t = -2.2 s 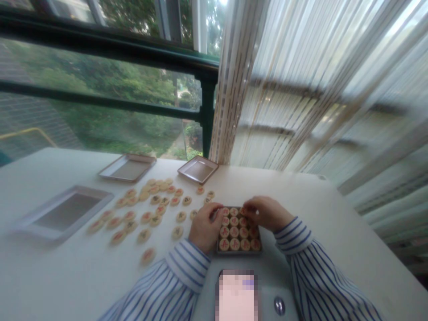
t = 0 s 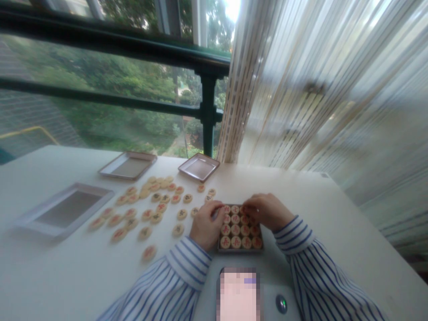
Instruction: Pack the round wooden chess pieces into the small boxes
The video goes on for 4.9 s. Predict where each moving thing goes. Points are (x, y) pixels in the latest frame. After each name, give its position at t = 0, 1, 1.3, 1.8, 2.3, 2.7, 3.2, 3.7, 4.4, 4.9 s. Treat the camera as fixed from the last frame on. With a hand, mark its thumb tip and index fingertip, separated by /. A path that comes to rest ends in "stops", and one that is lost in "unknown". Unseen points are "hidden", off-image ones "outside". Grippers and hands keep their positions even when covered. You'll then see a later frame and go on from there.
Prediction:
left hand: (223, 209)/(225, 207) (224, 209)/(226, 207) (224, 209)/(225, 206) (224, 210)/(226, 207) (224, 210)/(225, 207) (224, 210)/(226, 207) (224, 210)/(226, 207) (224, 209)/(226, 207) (222, 220)/(221, 210) (225, 234)/(226, 220)
right hand: (247, 211)/(244, 210) (247, 211)/(243, 211) (248, 211)/(244, 209) (248, 212)/(244, 211) (248, 212)/(244, 211) (248, 212)/(245, 210) (249, 214)/(244, 208) (250, 211)/(246, 203) (264, 220)/(260, 216) (262, 228)/(253, 222)

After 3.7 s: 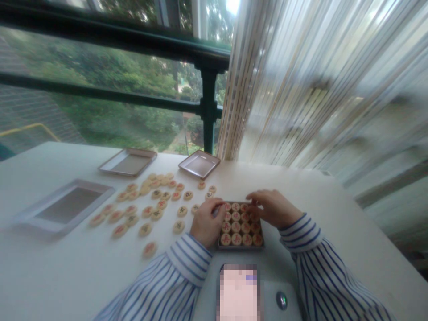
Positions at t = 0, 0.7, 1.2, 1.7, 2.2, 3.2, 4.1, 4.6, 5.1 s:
round wooden chess piece with red character: (150, 249) (150, 249) (150, 249) (150, 249) (150, 249) (148, 253) (155, 245) (160, 246) (182, 240)
left hand: (225, 207)/(226, 204) (223, 217)/(221, 207) (225, 231)/(226, 217) (226, 231)/(226, 218) (221, 231)/(221, 220) (140, 272)/(139, 255) (151, 256)/(152, 242) (154, 259)/(152, 241) (174, 254)/(175, 235)
right hand: (250, 208)/(246, 201) (265, 218)/(260, 213) (263, 225)/(254, 219) (262, 225)/(253, 217) (266, 221)/(261, 215) (209, 248)/(206, 244) (178, 258)/(177, 249) (187, 256)/(183, 248) (212, 246)/(206, 238)

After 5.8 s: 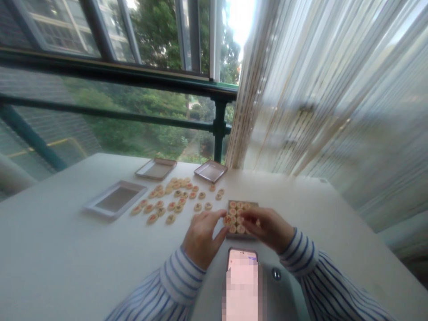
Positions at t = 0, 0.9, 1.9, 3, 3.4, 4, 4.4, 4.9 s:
round wooden chess piece with red character: (227, 220) (251, 208) (254, 198) (257, 205) stops
left hand: (226, 226)/(227, 214) (252, 212)/(252, 203) (253, 195)/(254, 195) (236, 270)/(247, 221) (239, 233)/(243, 208) (231, 206)/(231, 199) stops
right hand: (245, 224)/(241, 222) (257, 209)/(251, 206) (257, 202)/(254, 195) (257, 211)/(254, 206) (257, 211)/(255, 207) (260, 209)/(257, 206) (258, 207)/(257, 206) (256, 206)/(255, 208)

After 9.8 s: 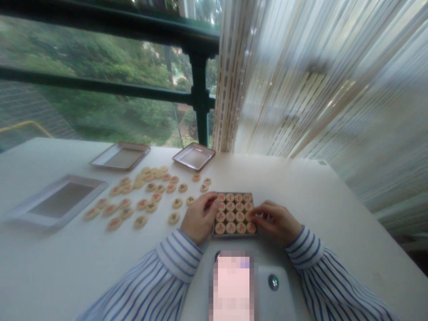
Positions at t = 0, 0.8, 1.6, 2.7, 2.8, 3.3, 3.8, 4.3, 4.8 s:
left hand: (218, 203)/(220, 197) (218, 203)/(220, 197) (218, 203)/(220, 197) (218, 233)/(218, 202) (218, 233)/(219, 202) (218, 236)/(220, 203) (218, 234)/(218, 201) (214, 216)/(211, 196) (182, 183)/(180, 173)
right hand: (255, 219)/(251, 216) (256, 220)/(252, 216) (259, 226)/(255, 223) (260, 224)/(253, 208) (260, 224)/(253, 208) (260, 238)/(251, 207) (259, 235)/(251, 204) (265, 211)/(261, 198) (247, 174)/(243, 171)

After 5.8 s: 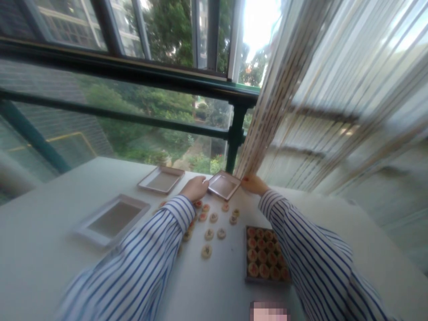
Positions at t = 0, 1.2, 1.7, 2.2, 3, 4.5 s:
small square box lid: (224, 185) (228, 181) (246, 191) (270, 217) (275, 235) (269, 243)
left hand: (209, 182)/(209, 182) (208, 178)/(208, 175) (224, 189)/(222, 183) (239, 215)/(236, 205) (240, 233)/(238, 220) (234, 230)/(233, 216)
right hand: (241, 184)/(242, 183) (248, 178)/(246, 180) (271, 189)/(267, 188) (308, 220)/(298, 213) (315, 249)/(301, 233) (308, 268)/(304, 246)

